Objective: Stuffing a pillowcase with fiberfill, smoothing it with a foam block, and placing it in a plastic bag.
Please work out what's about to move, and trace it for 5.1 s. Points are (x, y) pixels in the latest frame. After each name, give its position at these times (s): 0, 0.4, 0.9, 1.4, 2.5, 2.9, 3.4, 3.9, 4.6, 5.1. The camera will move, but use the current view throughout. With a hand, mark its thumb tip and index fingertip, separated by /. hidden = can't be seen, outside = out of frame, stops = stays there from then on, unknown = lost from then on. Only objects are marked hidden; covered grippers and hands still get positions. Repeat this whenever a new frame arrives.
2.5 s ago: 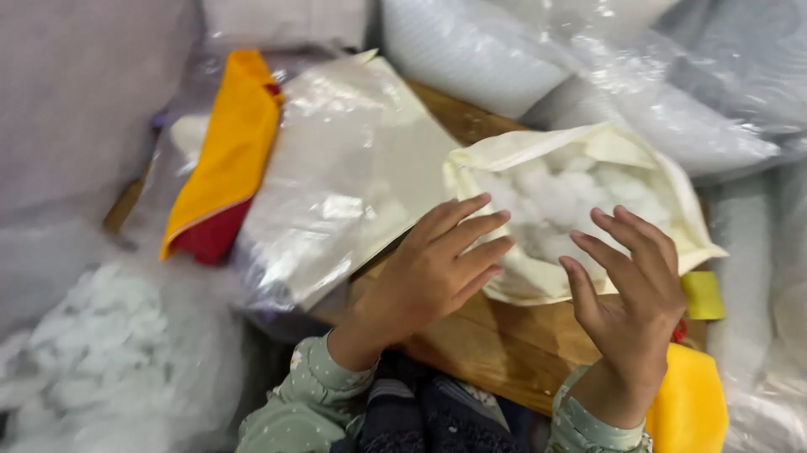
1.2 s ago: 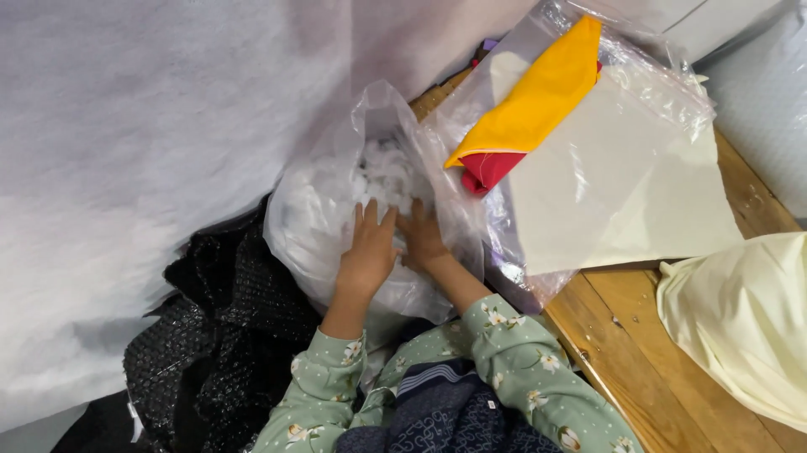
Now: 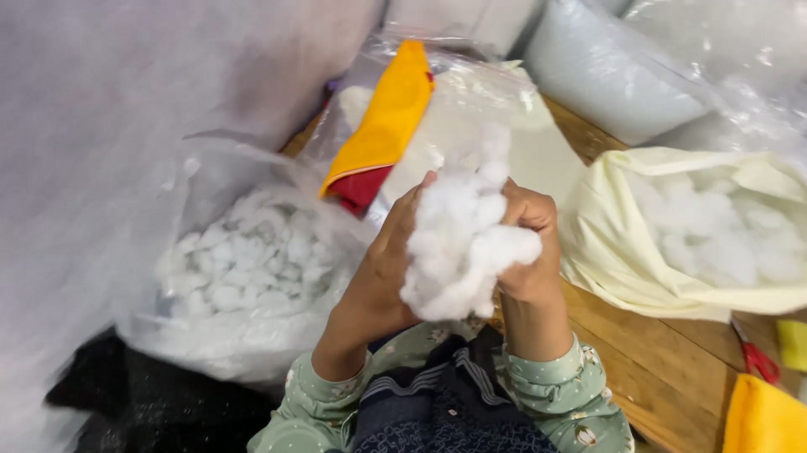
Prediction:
cream pillowcase: (687, 235) (687, 235) (687, 235) (575, 277) (582, 281) (571, 279) (586, 269) (578, 282) (578, 269) (574, 280)
clump of white fiberfill: (460, 239) (793, 235) (763, 204) (738, 216) (736, 189) hidden hidden hidden hidden hidden
left hand: (469, 295)/(428, 185) (725, 290)/outside (750, 270)/outside (695, 217)/(747, 198) (727, 280)/outside (663, 209)/(718, 191) (731, 246)/outside (658, 183)/(668, 187) (684, 225)/(707, 187) (657, 206)/(662, 166)
right hand: (475, 262)/(500, 248) (800, 287)/(805, 283) (740, 237)/(763, 233) (750, 236)/(765, 194) (766, 235)/(751, 196) (798, 229)/(776, 216) (748, 219)/(751, 193) (804, 253)/(797, 227) (705, 234)/(706, 205) (778, 250)/(757, 221)

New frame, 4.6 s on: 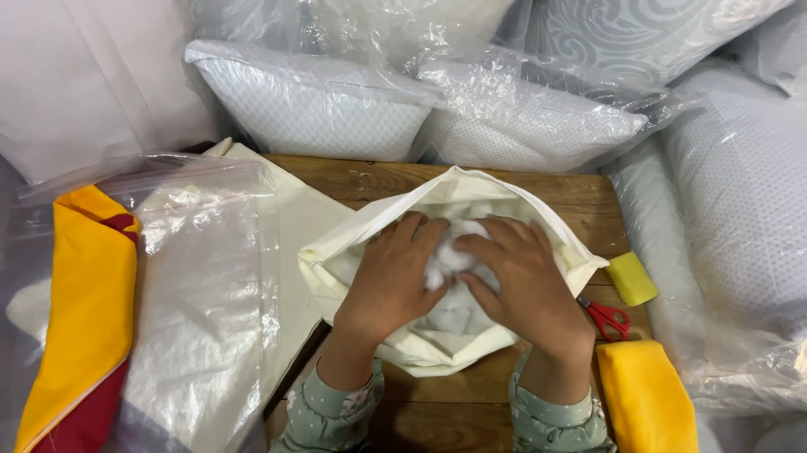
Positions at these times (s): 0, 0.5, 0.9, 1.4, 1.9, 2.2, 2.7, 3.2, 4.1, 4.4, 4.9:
cream pillowcase: (450, 273) (450, 287) (446, 282) (470, 286) (454, 278) (446, 272) (454, 278) (453, 268) (469, 262) (463, 276) (454, 282)
left hand: (445, 282)/(446, 227) (409, 280)/(392, 229) (435, 306)/(429, 232) (410, 297)/(409, 225) (463, 352)/(467, 261) (419, 283)/(447, 261) (435, 322)/(432, 251) (311, 270)/(325, 237) (344, 255)/(356, 249) (312, 256)/(315, 255) (358, 270)/(362, 235)
right hand: (471, 277)/(455, 248) (540, 259)/(511, 232) (483, 298)/(460, 238) (564, 291)/(574, 269) (533, 286)/(547, 242) (474, 274)/(463, 249) (526, 269)/(524, 245) (381, 344)/(379, 318) (354, 389)/(351, 300) (455, 333)/(454, 274) (411, 307)/(409, 262)

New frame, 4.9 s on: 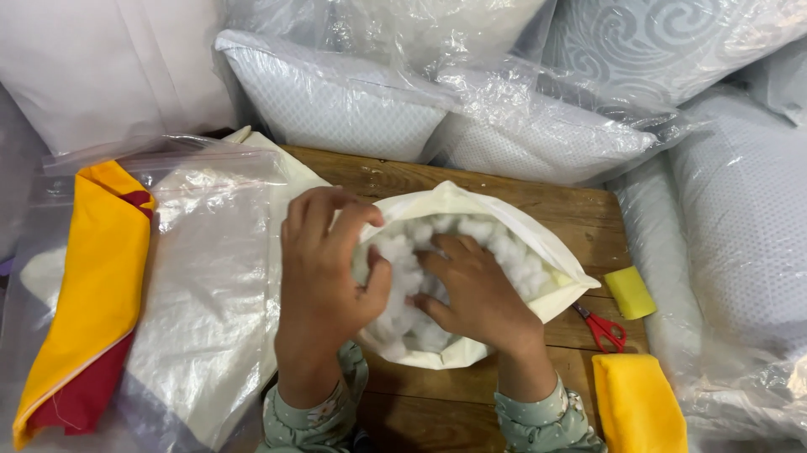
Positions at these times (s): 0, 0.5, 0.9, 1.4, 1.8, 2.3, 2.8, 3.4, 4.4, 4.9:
cream pillowcase: (460, 277) (448, 281) (443, 283) (441, 255) (448, 256) (452, 267) (458, 284) (477, 274) (486, 311) (450, 302)
left hand: (369, 257)/(376, 223) (433, 265)/(438, 250) (380, 224)/(378, 226) (391, 306)/(394, 296) (420, 301)/(420, 297) (413, 349)/(372, 306) (362, 244)/(310, 238) (322, 210)/(329, 213) (343, 275)/(315, 241) (294, 284)/(257, 241)
right hand: (414, 302)/(416, 258) (438, 293)/(440, 250) (478, 255)/(487, 219) (470, 351)/(470, 337) (461, 343)/(452, 342) (554, 296)/(544, 294) (607, 251)/(618, 251) (683, 232)/(674, 246) (486, 300)/(499, 296) (303, 280)/(276, 267)

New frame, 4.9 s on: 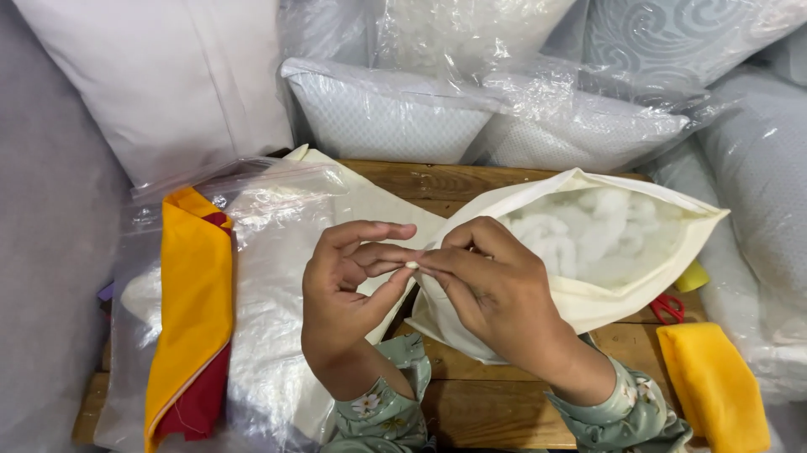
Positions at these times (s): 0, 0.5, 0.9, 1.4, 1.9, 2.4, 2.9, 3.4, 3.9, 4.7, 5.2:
cream pillowcase: (567, 267) (558, 263) (569, 252) (564, 267) (520, 285) (517, 290) (519, 283) (536, 292) (498, 267) (498, 295) (492, 296)
left hand: (409, 271)/(383, 234) (404, 266)/(354, 219) (431, 269)/(421, 252) (438, 285)/(418, 281) (390, 283)/(369, 284) (351, 238)/(333, 244) (367, 207)/(354, 210) (409, 227)/(356, 190) (470, 352)/(425, 274) (518, 236)/(514, 183) (481, 265)/(474, 229)
right hand: (429, 263)/(410, 252) (411, 266)/(414, 254) (428, 252)/(426, 251) (486, 250)/(491, 255) (626, 222)/(630, 232) (734, 224)/(745, 243) (728, 211)/(734, 226) (652, 291)/(729, 263) (549, 291)/(549, 269) (521, 244)/(510, 207) (509, 265)/(506, 230)

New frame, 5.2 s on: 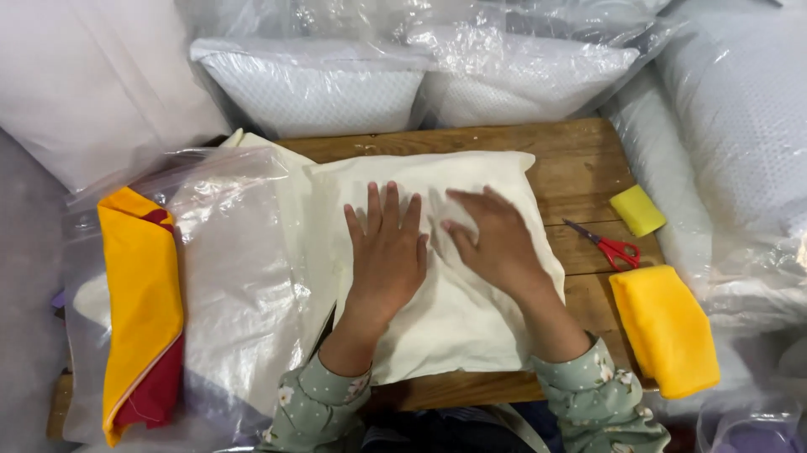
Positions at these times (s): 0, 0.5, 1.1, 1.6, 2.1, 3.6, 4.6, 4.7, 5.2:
cream pillowcase: (439, 264) (437, 275) (466, 261) (489, 238) (456, 257) (443, 278) (438, 269) (439, 275) (482, 237)
left hand: (424, 235)/(417, 198) (350, 217)/(332, 205) (347, 229)/(348, 219) (331, 224)/(339, 242) (293, 214)/(284, 192) (402, 277)/(376, 234) (362, 212)/(348, 212) (362, 207)/(349, 209) (297, 328)/(292, 264)
right hand: (453, 231)/(448, 196) (468, 208)/(504, 177) (568, 206)/(558, 169) (560, 185)/(573, 158) (592, 206)/(603, 164) (486, 315)/(487, 277) (477, 198)/(522, 180) (479, 203)/(516, 185) (564, 223)/(568, 169)

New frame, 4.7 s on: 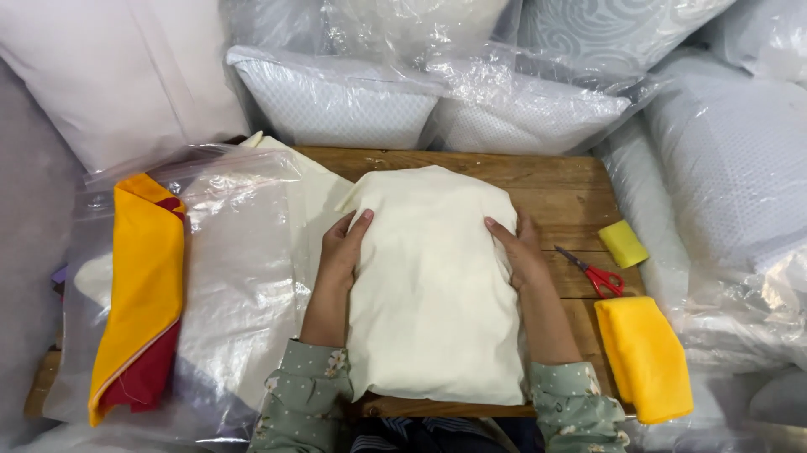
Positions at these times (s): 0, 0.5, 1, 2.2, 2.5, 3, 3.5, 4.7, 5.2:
cream pillowcase: (435, 283) (483, 243) (435, 268) stops
folded yellow cloth: (643, 359) (643, 359) (643, 359) (643, 359) (643, 359) (643, 359) (643, 359) (483, 209) (394, 246)
left hand: (371, 209)/(356, 211) (314, 298)/(316, 239) (407, 253)/(423, 228) (420, 224)/(391, 188) (421, 222)/(389, 189) (419, 225)/(387, 197) (409, 234)/(387, 204) (452, 326)/(407, 273) (450, 331)/(405, 278)
right hand: (481, 215)/(515, 204) (560, 234)/(566, 186) (544, 255)/(528, 232) (410, 190)/(415, 168) (458, 201)/(470, 180) (425, 265)/(436, 225) (469, 318)/(479, 278) (507, 232)/(487, 198) (409, 253)/(385, 245)

